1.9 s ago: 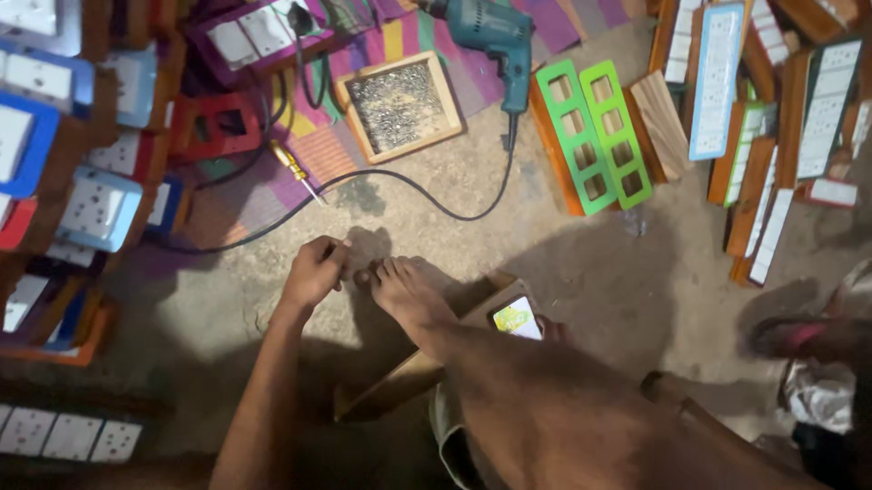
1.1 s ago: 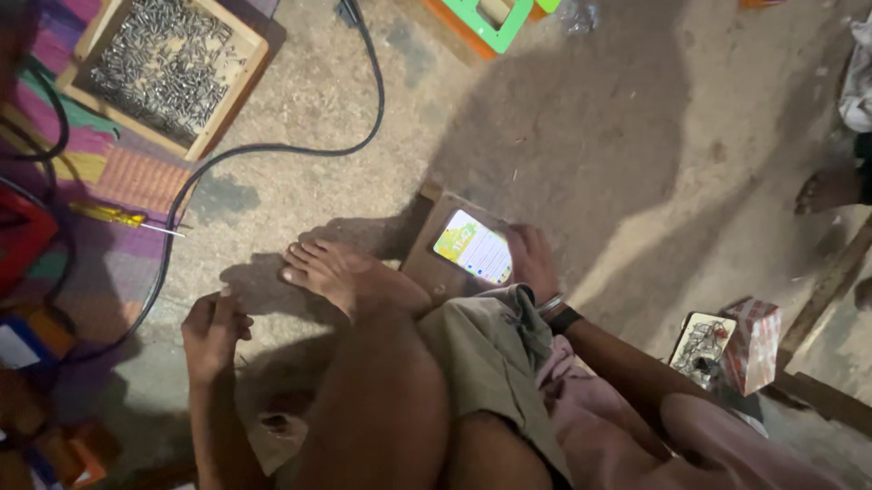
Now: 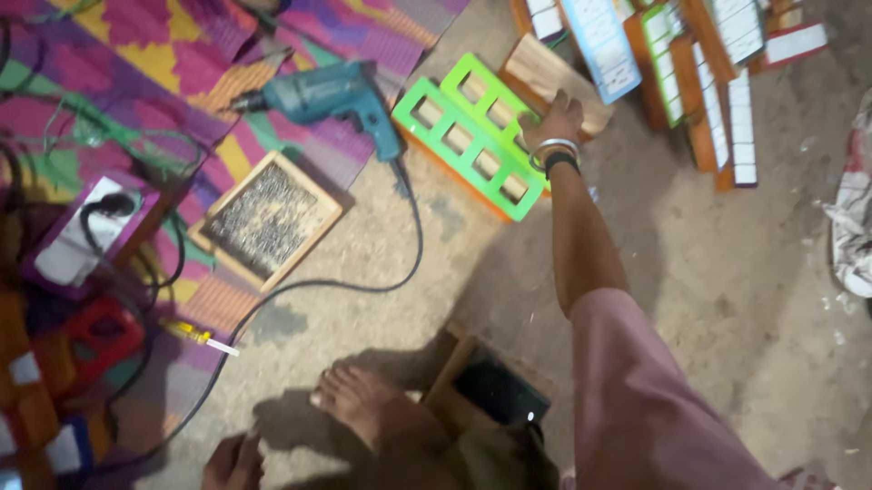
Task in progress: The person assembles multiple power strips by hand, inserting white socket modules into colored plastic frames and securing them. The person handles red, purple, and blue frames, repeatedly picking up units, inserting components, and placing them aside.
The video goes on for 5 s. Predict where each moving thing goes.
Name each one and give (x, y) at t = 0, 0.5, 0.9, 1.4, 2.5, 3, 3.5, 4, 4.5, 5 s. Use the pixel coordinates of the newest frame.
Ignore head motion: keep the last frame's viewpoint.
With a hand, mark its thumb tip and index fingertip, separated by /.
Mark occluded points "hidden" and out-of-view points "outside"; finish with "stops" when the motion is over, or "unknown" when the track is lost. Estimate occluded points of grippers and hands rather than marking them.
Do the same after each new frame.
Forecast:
red-framed wooden switchboard: (556, 87) (546, 79) (547, 96) (533, 125) (275, 367) (284, 371) (291, 366) stops
left hand: (251, 426)/(252, 428) (355, 381)/(332, 379) (370, 379)/(346, 372) (327, 380)/(294, 378) (232, 435)/(240, 443) (261, 433)/(202, 437) (283, 446)/(213, 417) (286, 446)/(220, 421) stops
right hand: (512, 106)/(562, 71) (526, 76)/(566, 37) (536, 106)/(562, 70) (535, 141)/(542, 123) (300, 301)/(284, 274) (333, 331)/(300, 291) (352, 324)/(307, 290) (355, 321)/(308, 290) (354, 326)/(307, 294) (354, 329)/(303, 305)

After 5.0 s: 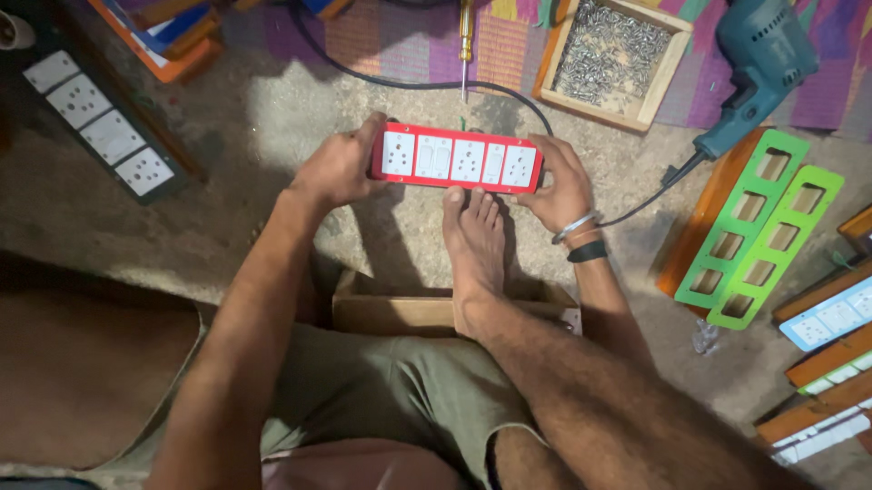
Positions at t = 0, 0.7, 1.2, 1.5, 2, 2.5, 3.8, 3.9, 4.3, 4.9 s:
red-framed wooden switchboard: (458, 159) (460, 166) (467, 186) (462, 181) (463, 182) (459, 179) (457, 184) (457, 183) (457, 186) (464, 187)
left hand: (387, 187)/(381, 115) (384, 190)/(387, 126) (403, 206)/(404, 151) (397, 200)/(391, 144) (424, 129)/(412, 118) (451, 155)/(469, 153) (395, 219)/(395, 150) (403, 204)/(398, 148) (397, 195)/(399, 152) (398, 187)/(401, 151)
right hand: (517, 197)/(532, 139) (519, 198)/(535, 146) (518, 218)/(538, 165) (516, 213)/(534, 159) (505, 197)/(525, 150) (464, 190)/(456, 175) (540, 182)/(538, 175) (532, 176)/(531, 169) (520, 177)/(523, 168) (524, 173)/(528, 164)

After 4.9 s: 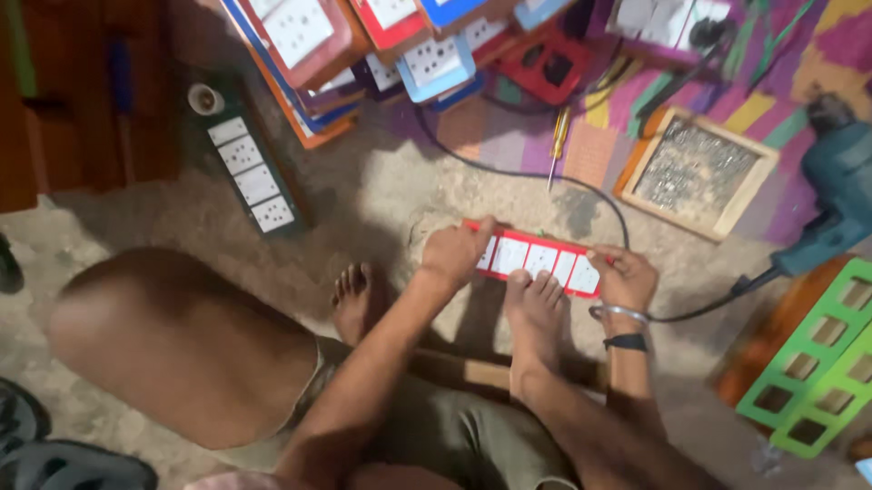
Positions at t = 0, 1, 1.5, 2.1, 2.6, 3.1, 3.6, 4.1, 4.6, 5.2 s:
left hand: (472, 252)/(480, 221) (539, 225)/(538, 246) (502, 254)/(515, 236) (513, 248)/(507, 235) (508, 248)/(507, 233) (511, 244)/(508, 231) (510, 245)/(506, 230) (534, 222)/(554, 238) (520, 217)/(532, 232) (518, 225)/(540, 240)
right hand: (592, 257)/(597, 249) (551, 260)/(550, 250) (584, 307)/(585, 302) (572, 298)/(573, 293) (566, 303)/(566, 304) (572, 288)/(573, 287) (568, 288)/(568, 287) (550, 259)/(560, 248) (522, 269)/(522, 260) (526, 269)/(519, 256)

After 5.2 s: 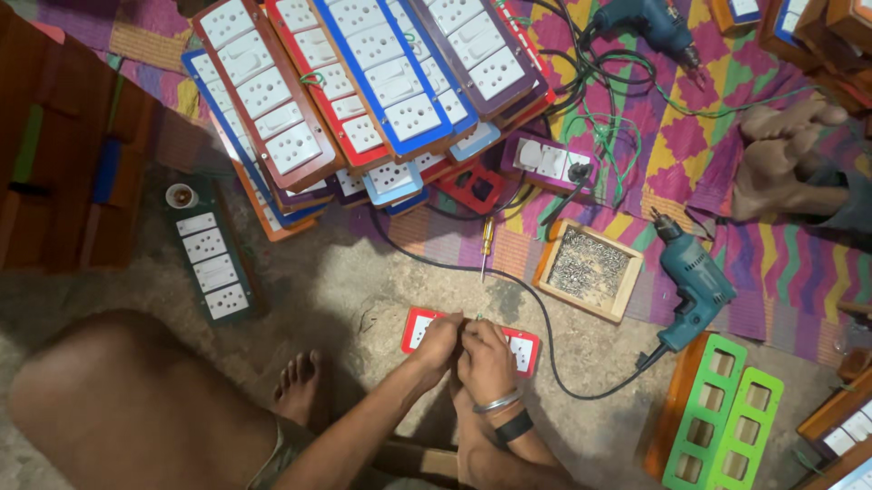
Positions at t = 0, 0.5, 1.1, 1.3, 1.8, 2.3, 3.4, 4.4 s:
left hand: (458, 313)/(477, 326) (466, 317)/(466, 347) (450, 292)/(452, 318) (418, 348)/(419, 301) (414, 340)/(421, 306) (427, 327)/(414, 283) (409, 364)/(426, 303) (419, 340)/(426, 309)
right hand: (467, 349)/(461, 337) (482, 349)/(476, 331) (472, 329)/(472, 320) (466, 326)/(463, 319) (440, 317)/(442, 313) (457, 308)/(455, 304) (439, 359)/(435, 354) (438, 355)/(438, 356)

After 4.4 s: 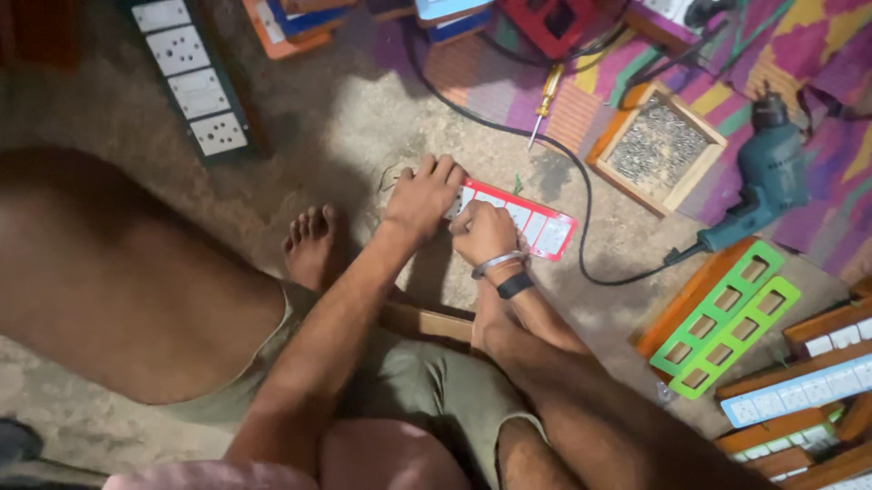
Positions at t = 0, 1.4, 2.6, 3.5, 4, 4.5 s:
red-framed wooden switchboard: (505, 218) (509, 219) (642, 84) outside outside outside
left hand: (442, 206)/(455, 173) (449, 227)/(459, 175) (538, 119)/(549, 31) (476, 92)/(456, 44) (483, 138)/(482, 122) (483, 217)/(498, 205)
right hand: (461, 225)/(461, 226) (462, 214)/(463, 214) (613, 180)/(695, 137) outside (524, 269)/(532, 266) (480, 252)/(481, 241)

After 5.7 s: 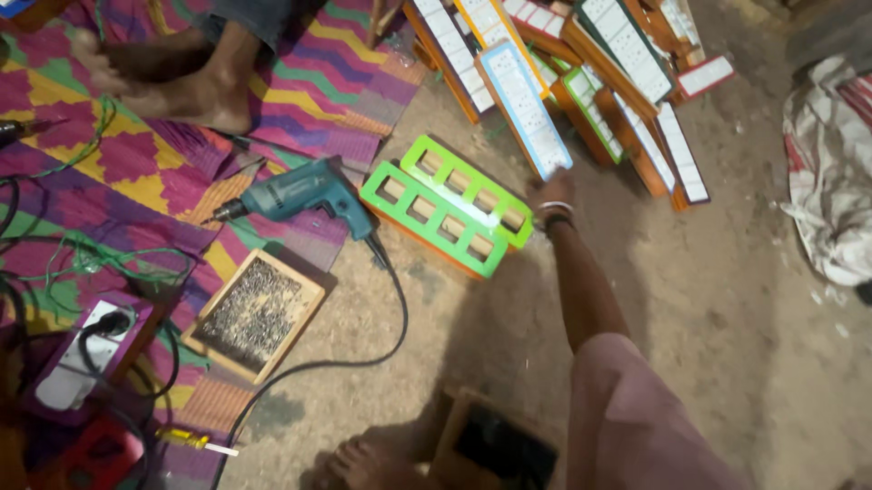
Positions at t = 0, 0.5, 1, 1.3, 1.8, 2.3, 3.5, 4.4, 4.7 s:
light blue-framed wooden switchboard: (525, 110) (513, 107) (504, 120) (311, 289) (236, 477) (281, 480) outside outside outside
right hand: (522, 176)/(546, 161) (490, 138)/(511, 113) (499, 190)/(519, 159) (370, 350)/(352, 317) (328, 384)/(272, 335) (318, 387)/(282, 369) (353, 388)/(303, 375) (347, 390)/(297, 380) (346, 396)/(298, 380)

